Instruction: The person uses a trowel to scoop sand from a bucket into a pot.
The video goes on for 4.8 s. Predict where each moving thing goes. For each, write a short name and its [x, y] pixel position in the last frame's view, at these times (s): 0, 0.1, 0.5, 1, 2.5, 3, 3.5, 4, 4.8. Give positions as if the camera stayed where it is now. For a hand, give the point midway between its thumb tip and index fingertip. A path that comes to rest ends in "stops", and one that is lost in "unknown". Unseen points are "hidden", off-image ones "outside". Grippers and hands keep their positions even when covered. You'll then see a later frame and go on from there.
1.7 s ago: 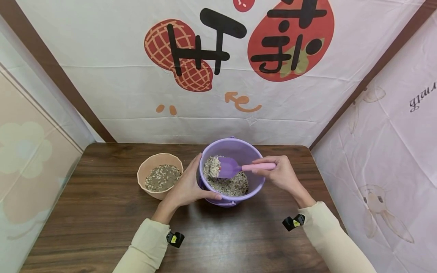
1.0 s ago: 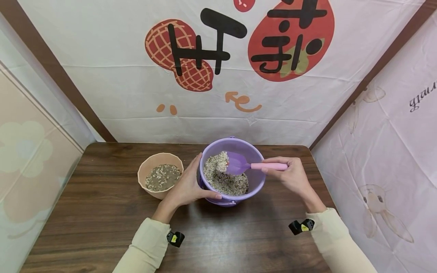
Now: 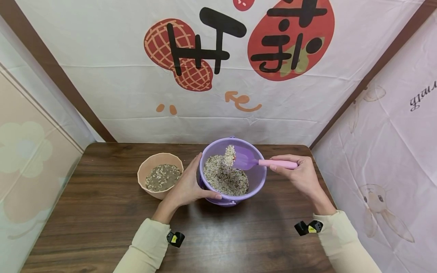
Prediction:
left hand: [203, 172] [203, 172] [201, 172] [192, 170] [157, 168] [147, 169] [142, 173] stops

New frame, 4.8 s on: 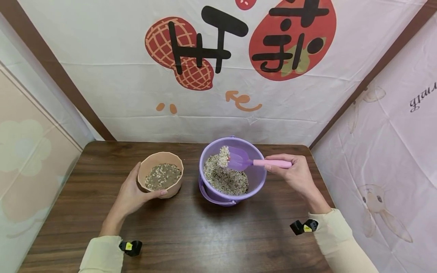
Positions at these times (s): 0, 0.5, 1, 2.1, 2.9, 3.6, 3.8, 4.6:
purple trowel with pink handle: [252, 162] [236, 159] [220, 155] [201, 154] [191, 154] [184, 156] [182, 157] [177, 161]
right hand: [257, 162] [241, 158] [226, 155] [204, 153] [194, 153] [187, 154] [185, 155] [176, 158]

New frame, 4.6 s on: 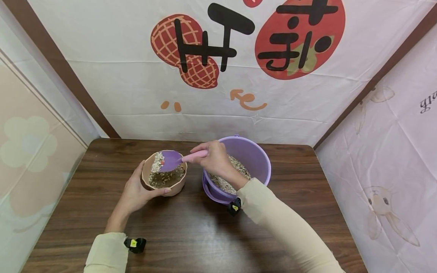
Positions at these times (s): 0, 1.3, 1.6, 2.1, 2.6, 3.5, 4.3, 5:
purple trowel with pink handle: [181, 159] [179, 161] [182, 162] [184, 163] [186, 164] [187, 161] [198, 159] [211, 161]
right hand: [180, 157] [179, 156] [179, 157] [181, 158] [181, 159] [183, 158] [197, 158] [213, 162]

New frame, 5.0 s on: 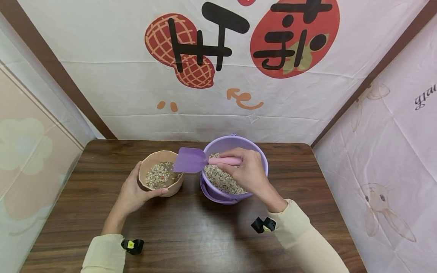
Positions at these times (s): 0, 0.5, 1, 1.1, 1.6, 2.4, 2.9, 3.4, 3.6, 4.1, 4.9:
purple trowel with pink handle: [207, 161] [220, 161] [232, 160] [234, 159] [246, 160] [257, 164] [259, 167] stops
right hand: [209, 162] [221, 162] [234, 161] [237, 161] [249, 162] [259, 164] [262, 168] stops

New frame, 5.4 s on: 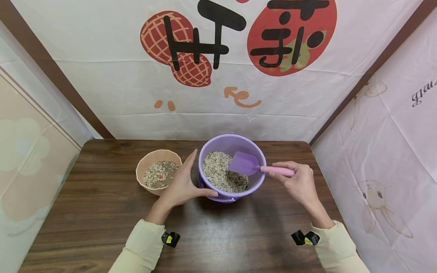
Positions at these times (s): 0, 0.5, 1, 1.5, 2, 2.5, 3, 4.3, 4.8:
purple trowel with pink handle: [259, 168] [259, 170] [255, 172] [251, 171] [247, 171] [246, 171] [243, 170] stops
right hand: [263, 169] [261, 170] [256, 171] [249, 171] [244, 170] [244, 170] [239, 169] stops

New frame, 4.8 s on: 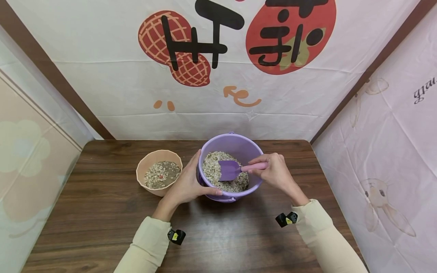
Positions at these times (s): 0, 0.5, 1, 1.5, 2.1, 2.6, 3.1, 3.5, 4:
purple trowel with pink handle: [240, 169] [238, 168] [236, 168] [236, 168] [238, 165] [242, 162] [247, 160] [250, 160] [253, 159]
right hand: [238, 168] [236, 167] [236, 167] [235, 167] [239, 166] [244, 163] [250, 162] [253, 161] [256, 161]

